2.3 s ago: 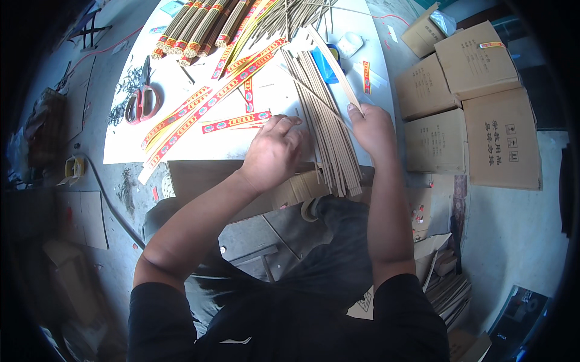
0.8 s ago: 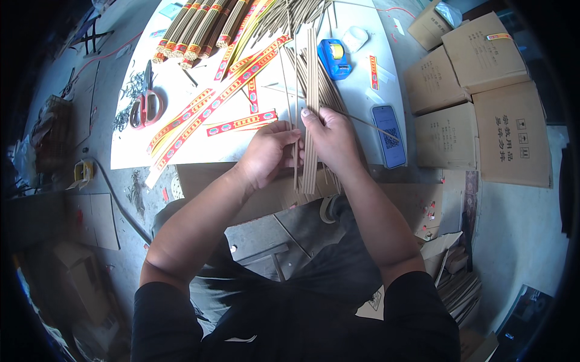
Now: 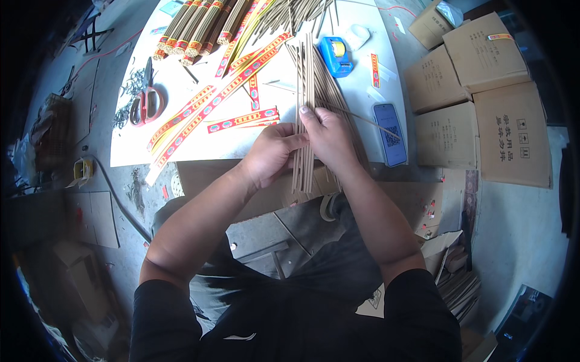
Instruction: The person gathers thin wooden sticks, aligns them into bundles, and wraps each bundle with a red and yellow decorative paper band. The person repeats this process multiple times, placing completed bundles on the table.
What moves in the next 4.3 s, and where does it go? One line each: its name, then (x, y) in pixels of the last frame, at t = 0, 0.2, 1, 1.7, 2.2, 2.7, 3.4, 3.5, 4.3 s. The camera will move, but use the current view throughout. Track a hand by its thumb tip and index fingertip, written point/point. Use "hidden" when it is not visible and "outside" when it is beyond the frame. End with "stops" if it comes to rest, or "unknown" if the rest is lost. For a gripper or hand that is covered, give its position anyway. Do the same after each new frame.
bundle of thin wooden sticks: (304, 116) (304, 118) (302, 118) (298, 118) (286, 103) (285, 110) (279, 114) (279, 113) (266, 100)
single thin wooden stick: (355, 116) (355, 116) (355, 116) (355, 116) (339, 103) (304, 122) hidden hidden hidden
left hand: (306, 133)/(311, 136) (305, 132)/(311, 135) (301, 131)/(310, 133) (302, 131)/(309, 133) (295, 122)/(294, 128) (296, 124)/(303, 130) (291, 119)/(289, 128) (291, 119)/(289, 127) (278, 110)/(277, 116)
right hand: (304, 109)/(307, 125) (304, 108)/(309, 126) (307, 105)/(308, 126) (302, 105)/(304, 125) (363, 117)/(362, 112) (310, 123)/(310, 121) (322, 136)/(331, 131) (320, 138)/(329, 133) (318, 139)/(329, 140)

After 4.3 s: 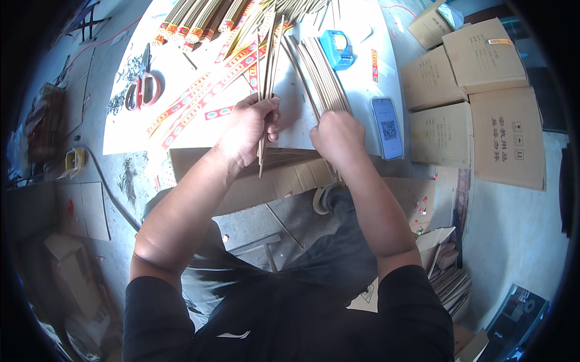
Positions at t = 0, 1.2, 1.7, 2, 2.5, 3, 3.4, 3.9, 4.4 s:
bundle of thin wooden sticks: (266, 89) (246, 75) (236, 67) (234, 67) (234, 68) (214, 54) (139, 41) (137, 46) (256, 75)
few thin wooden sticks: hidden (325, 104) (323, 105) (323, 101) (324, 99) (314, 70) (223, 108) hidden hidden
left hand: (279, 99)/(277, 105) (256, 83)/(263, 86) (243, 74)/(251, 75) (241, 74)/(249, 75) (241, 74)/(249, 74) (223, 56)/(230, 61) (144, 40)/(159, 29) (142, 45)/(154, 35) (265, 82)/(273, 81)
right hand: (315, 130)/(327, 132) (329, 109)/(325, 111) (327, 109)/(319, 113) (329, 109)/(316, 110) (324, 108)/(319, 111) (329, 101)/(315, 108) (263, 158)/(262, 159) (262, 162)/(265, 156) (341, 121)/(352, 118)

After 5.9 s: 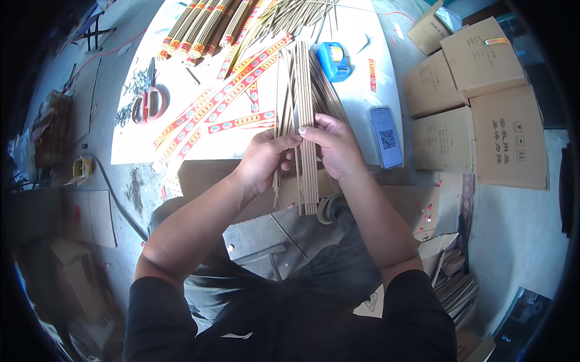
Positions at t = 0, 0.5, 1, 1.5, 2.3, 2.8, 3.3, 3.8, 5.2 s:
left hand: (299, 136)/(298, 136) (300, 138)/(302, 134) (304, 139)/(306, 133) (301, 140)/(305, 138) (301, 142)/(308, 140) (297, 139)/(303, 138) (301, 145)/(309, 140) (302, 146)/(308, 140) (303, 147)/(309, 145)
right hand: (303, 129)/(299, 122) (302, 129)/(299, 126) (301, 130)/(296, 128) (301, 128)/(297, 129) (300, 128)/(293, 129) (298, 125)/(296, 128) (298, 126)/(297, 131) (298, 125)/(298, 131) (295, 124)/(300, 139)

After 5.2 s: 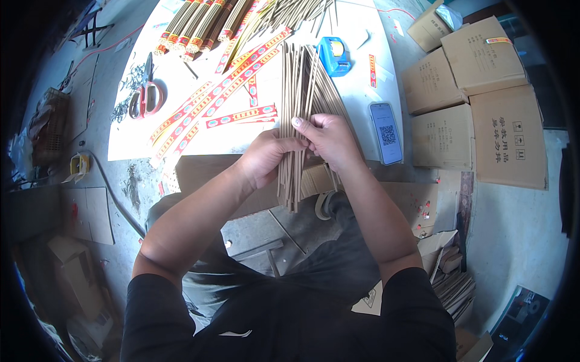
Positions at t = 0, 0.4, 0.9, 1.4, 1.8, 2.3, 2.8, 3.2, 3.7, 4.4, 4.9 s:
bundle of thin wooden sticks: (293, 125) (293, 125) (281, 122) (267, 109) (265, 107) (260, 107) (229, 84) (232, 93) (226, 93) (229, 95) (242, 97)
single thin wooden stick: hidden hidden hidden hidden hidden hidden (276, 136) (269, 166) hidden hidden hidden
left hand: (303, 142)/(309, 140) (302, 140)/(307, 141) (296, 133)/(293, 128) (286, 116)/(280, 118) (278, 105)/(276, 113) (276, 107)/(270, 113) (235, 75)/(233, 87) (239, 82)/(244, 83) (232, 78)/(233, 83) (240, 87)/(240, 91) (252, 88)/(252, 92)
right hand: (295, 119)/(300, 134) (295, 121)/(300, 137) (320, 127)/(327, 124) (340, 121)/(341, 114) (340, 121)/(343, 118) (334, 126)/(338, 126) (313, 125)/(312, 117) (313, 145)/(321, 145) (268, 208)/(272, 201) (342, 152)/(341, 142) (337, 135)/(341, 134)

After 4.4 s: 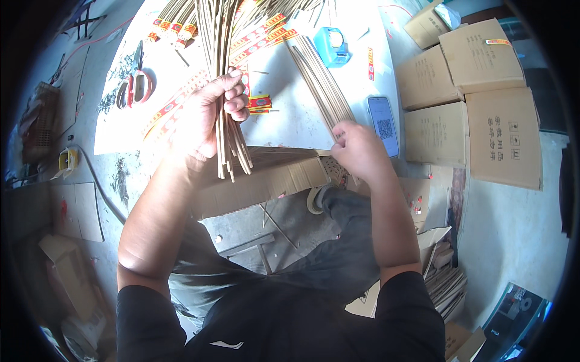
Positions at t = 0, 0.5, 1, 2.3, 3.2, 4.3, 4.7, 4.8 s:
bundle of thin wooden sticks: (223, 81) (236, 85) (233, 83) (210, 73) (209, 73) (268, 100) stops
loose bunch of thin wooden sticks: (331, 100) (331, 100) (331, 100) (336, 99) (336, 106) (295, 104) stops
left hand: (235, 73)/(234, 78) (247, 75)/(247, 80) (245, 76)/(246, 80) (220, 59)/(217, 70) (217, 60)/(216, 70) (286, 103)/(289, 105) stops
right hand: (338, 145)/(338, 134) (333, 127)/(337, 127) (332, 129)/(336, 130) (340, 105)/(336, 101) (340, 122)/(348, 118) (286, 120)/(280, 118) (290, 120)/(283, 120) (291, 120)/(284, 121)

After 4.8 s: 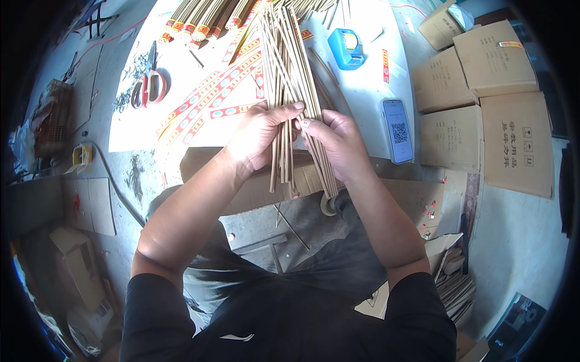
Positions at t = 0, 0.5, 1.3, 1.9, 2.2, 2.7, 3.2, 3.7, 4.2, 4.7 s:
bundle of thin wooden sticks: (281, 101) (277, 102) (265, 95) (274, 100) (280, 105) (278, 104) (272, 99) (285, 107) (284, 106) (279, 105)
left hand: (300, 104)/(303, 106) (299, 100)/(303, 104) (286, 98)/(287, 96) (291, 108)/(290, 101) (295, 110)/(296, 105) (298, 108)/(298, 102) (293, 105)/(292, 96) (296, 111)/(298, 106) (296, 108)/(299, 107) (292, 107)/(298, 103)

